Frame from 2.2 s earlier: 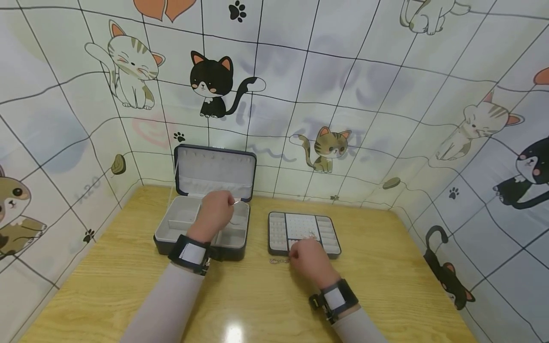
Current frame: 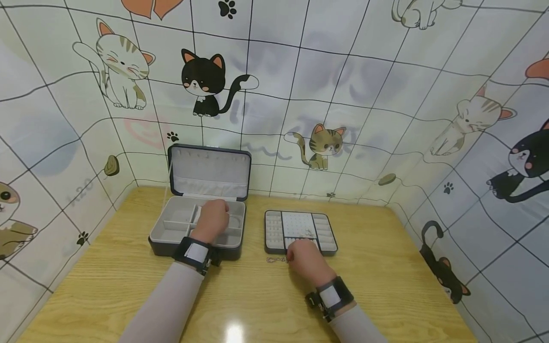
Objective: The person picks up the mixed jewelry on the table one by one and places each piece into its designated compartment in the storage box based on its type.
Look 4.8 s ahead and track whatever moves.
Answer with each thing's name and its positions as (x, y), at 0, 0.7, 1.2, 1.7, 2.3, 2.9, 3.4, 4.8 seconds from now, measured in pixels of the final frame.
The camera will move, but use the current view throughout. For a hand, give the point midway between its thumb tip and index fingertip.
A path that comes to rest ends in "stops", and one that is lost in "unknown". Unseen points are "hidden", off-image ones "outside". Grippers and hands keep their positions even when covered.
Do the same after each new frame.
thin silver chain necklace: (276, 260) (276, 260) (278, 260) (283, 259) (286, 250) (282, 249) (281, 246) (281, 240)
left hand: (228, 212) (231, 212) (241, 214) (269, 224) (290, 247) (284, 243) (278, 239) (273, 230)
right hand: (293, 261) (295, 263) (298, 261) (298, 247) (298, 241) (298, 241) (298, 239) (295, 235)

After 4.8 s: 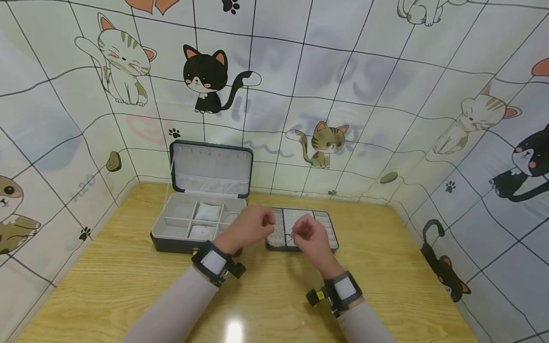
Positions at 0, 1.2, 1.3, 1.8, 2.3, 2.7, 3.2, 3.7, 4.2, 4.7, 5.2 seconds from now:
thin silver chain necklace: (282, 237) (280, 245) (279, 245) (269, 233) (257, 223) (247, 218) (236, 215) (236, 216) (234, 215) (233, 206) (229, 188)
left hand: (275, 227) (283, 234) (282, 232) (274, 220) (263, 210) (253, 204) (241, 199) (242, 201) (238, 199) (234, 186) (230, 170)
right hand: (296, 233) (293, 236) (292, 236) (284, 242) (268, 240) (259, 228) (254, 201) (246, 181) (246, 183) stops

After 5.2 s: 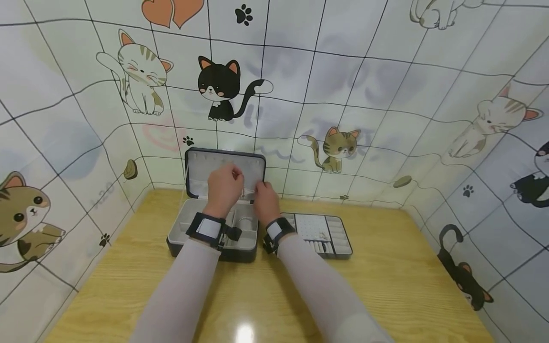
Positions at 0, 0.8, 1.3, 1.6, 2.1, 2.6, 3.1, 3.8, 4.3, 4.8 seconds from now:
thin silver chain necklace: (242, 192) hidden hidden hidden hidden hidden hidden (248, 176) stops
left hand: (243, 175) (249, 164) (253, 161) (252, 160) (253, 160) (253, 161) (252, 162) (243, 178) (242, 194) (237, 195)

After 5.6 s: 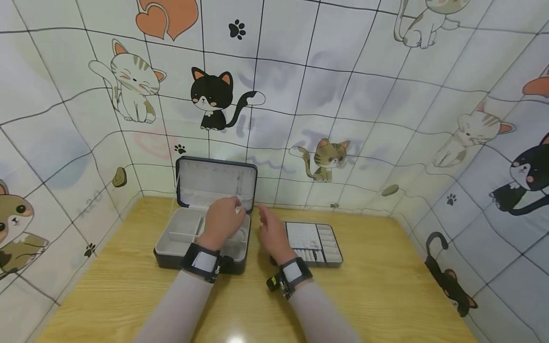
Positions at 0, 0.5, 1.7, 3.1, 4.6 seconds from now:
left hand: (246, 207) (271, 218) (288, 233) (278, 242) (282, 236)
right hand: (264, 214) (285, 212) (335, 232) (337, 246) (350, 237)

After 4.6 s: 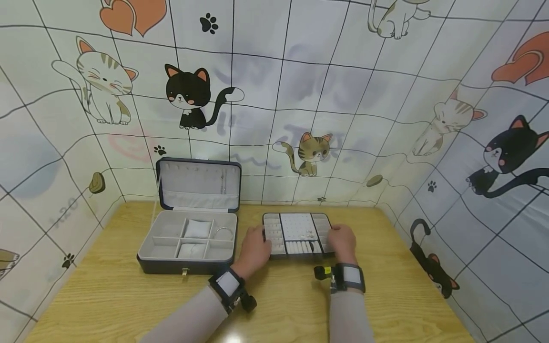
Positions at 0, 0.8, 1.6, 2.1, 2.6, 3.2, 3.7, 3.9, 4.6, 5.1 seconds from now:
divided jewelry tray: (298, 235) (294, 222) (282, 221) (267, 228) (262, 225) (254, 224) (247, 223) (242, 224) (227, 227) (219, 228)
left hand: (269, 233) (261, 218) (245, 217) (230, 228) (222, 224) (214, 221) (206, 219) (201, 218) (186, 222) (177, 221)
right hand: (337, 230) (335, 219) (322, 217) (309, 217) (304, 216) (298, 217) (291, 217) (286, 217) (271, 222) (263, 224)

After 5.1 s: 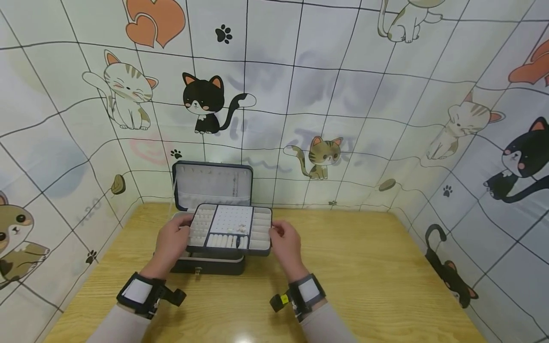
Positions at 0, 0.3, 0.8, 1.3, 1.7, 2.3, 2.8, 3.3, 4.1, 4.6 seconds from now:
divided jewelry tray: (231, 229) (227, 229) (221, 230) (218, 229) (215, 229) (209, 229) (207, 231) stops
left hand: (191, 221) (186, 220) (181, 219) (178, 219) (174, 218) (169, 218) (168, 218) (168, 220) (168, 224) (170, 225)
right hand: (274, 226) (269, 228) (262, 231) (260, 231) (257, 233) (249, 237) (247, 238) (245, 242) stops

